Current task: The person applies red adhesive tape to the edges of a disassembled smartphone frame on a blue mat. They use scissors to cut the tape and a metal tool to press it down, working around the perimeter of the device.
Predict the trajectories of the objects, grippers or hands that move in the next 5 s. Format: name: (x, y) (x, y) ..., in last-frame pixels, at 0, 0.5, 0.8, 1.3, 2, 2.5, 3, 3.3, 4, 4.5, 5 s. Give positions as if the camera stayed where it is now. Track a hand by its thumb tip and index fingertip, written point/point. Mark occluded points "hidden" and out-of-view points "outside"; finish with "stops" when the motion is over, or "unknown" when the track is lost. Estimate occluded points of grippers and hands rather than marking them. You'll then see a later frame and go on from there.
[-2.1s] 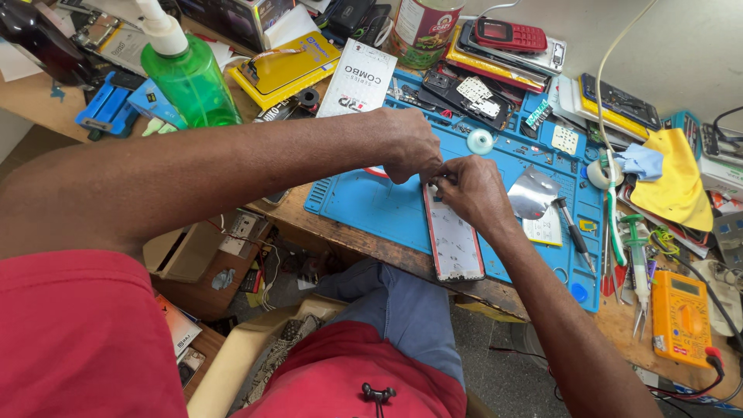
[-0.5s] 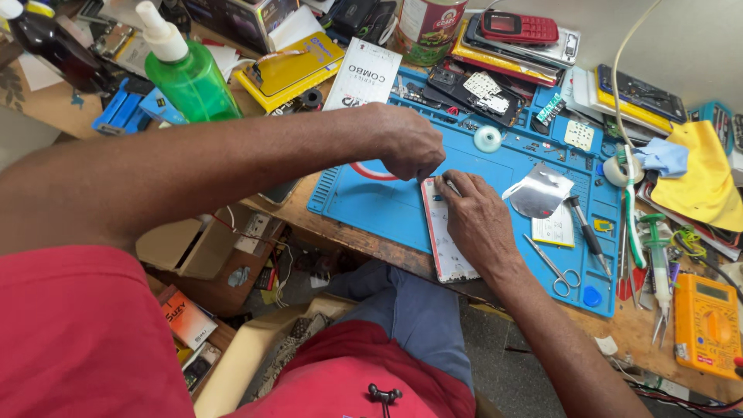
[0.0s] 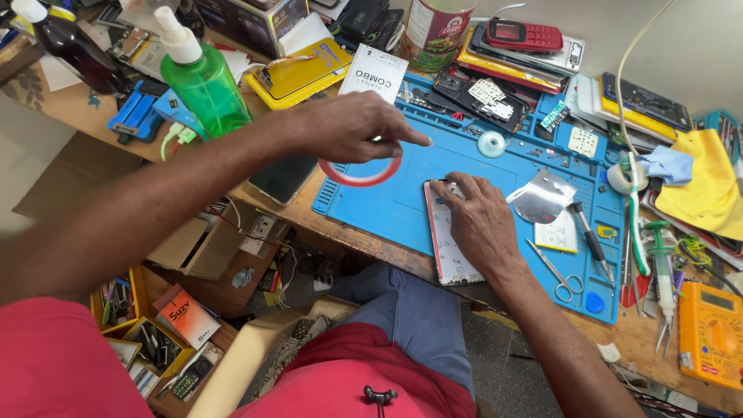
smartphone frame with red edges: (454, 232) (452, 243) (452, 243) (452, 243) (441, 232) (444, 192) stops
roll of red adhesive tape: (361, 157) (382, 231) (394, 226) (409, 227) (371, 232) (377, 233) hidden hidden hidden (391, 224) (391, 225)
left hand: (397, 154)/(431, 144) (409, 213)/(434, 185) (410, 223)/(445, 192) (416, 224)/(450, 186) (370, 231)/(387, 192) (375, 232)/(393, 188) (398, 245)/(415, 214) (403, 240)/(425, 224) (413, 231)/(424, 225) (425, 230)/(423, 233) (423, 224)/(412, 226)
right hand: (464, 208)/(437, 186) (455, 200)/(447, 187) (465, 195)/(445, 202) (452, 220)/(439, 221) (432, 250)/(487, 199) (429, 204)/(468, 160) (439, 237)/(427, 227) (439, 229)/(432, 224) (479, 229)/(480, 233) (476, 235)/(482, 240) (474, 237)/(480, 240)

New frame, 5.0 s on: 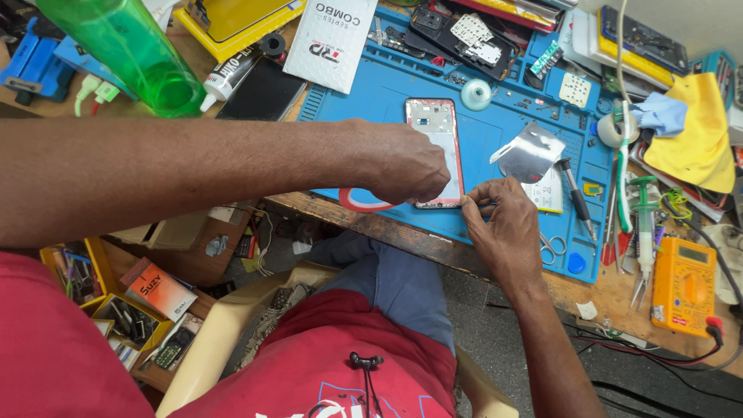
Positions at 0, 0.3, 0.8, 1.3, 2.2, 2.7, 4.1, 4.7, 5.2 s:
left hand: (408, 188)/(395, 191) (410, 190)/(398, 192) (405, 190)/(404, 194) (401, 189)/(400, 192) (411, 191)/(410, 188) (408, 190)/(410, 189) (411, 191)/(411, 187) (407, 195)/(424, 189) (402, 184)/(407, 185)
right hand: (463, 200)/(470, 202) (462, 200)/(469, 202) (460, 200)/(469, 203) (458, 199)/(468, 203) (459, 201)/(467, 206) (458, 200)/(468, 204) (482, 203)/(469, 189) (454, 218)/(420, 197) (535, 192)/(531, 177)

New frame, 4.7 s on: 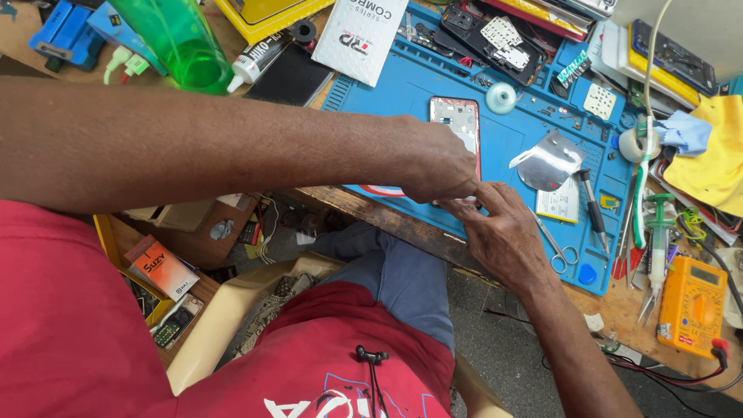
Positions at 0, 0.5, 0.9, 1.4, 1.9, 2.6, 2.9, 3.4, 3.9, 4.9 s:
roll of red adhesive tape: (384, 185) (387, 185) (384, 177) (397, 174) (392, 176) (387, 184) (384, 186) (390, 178) (396, 179) (398, 179)
small metal blade: hidden hidden hidden hidden hidden hidden hidden (489, 177) (494, 140) hidden
left hand: (428, 195)/(444, 189) (424, 183)/(428, 185) (428, 181)/(431, 178) (435, 181)/(438, 183) (432, 181)/(437, 186) (429, 186)/(430, 181) (417, 184)/(423, 185) (425, 174)/(423, 177) (430, 179)/(435, 174) (436, 185)/(442, 182)
right hand: (472, 221)/(440, 198) (556, 202)/(553, 187) (545, 221)/(545, 208) (528, 158)/(513, 137) (540, 171)/(538, 155) (460, 205)/(464, 195) (454, 206)/(456, 194) (456, 209)/(486, 177) (448, 203)/(492, 143) (463, 203)/(463, 193)

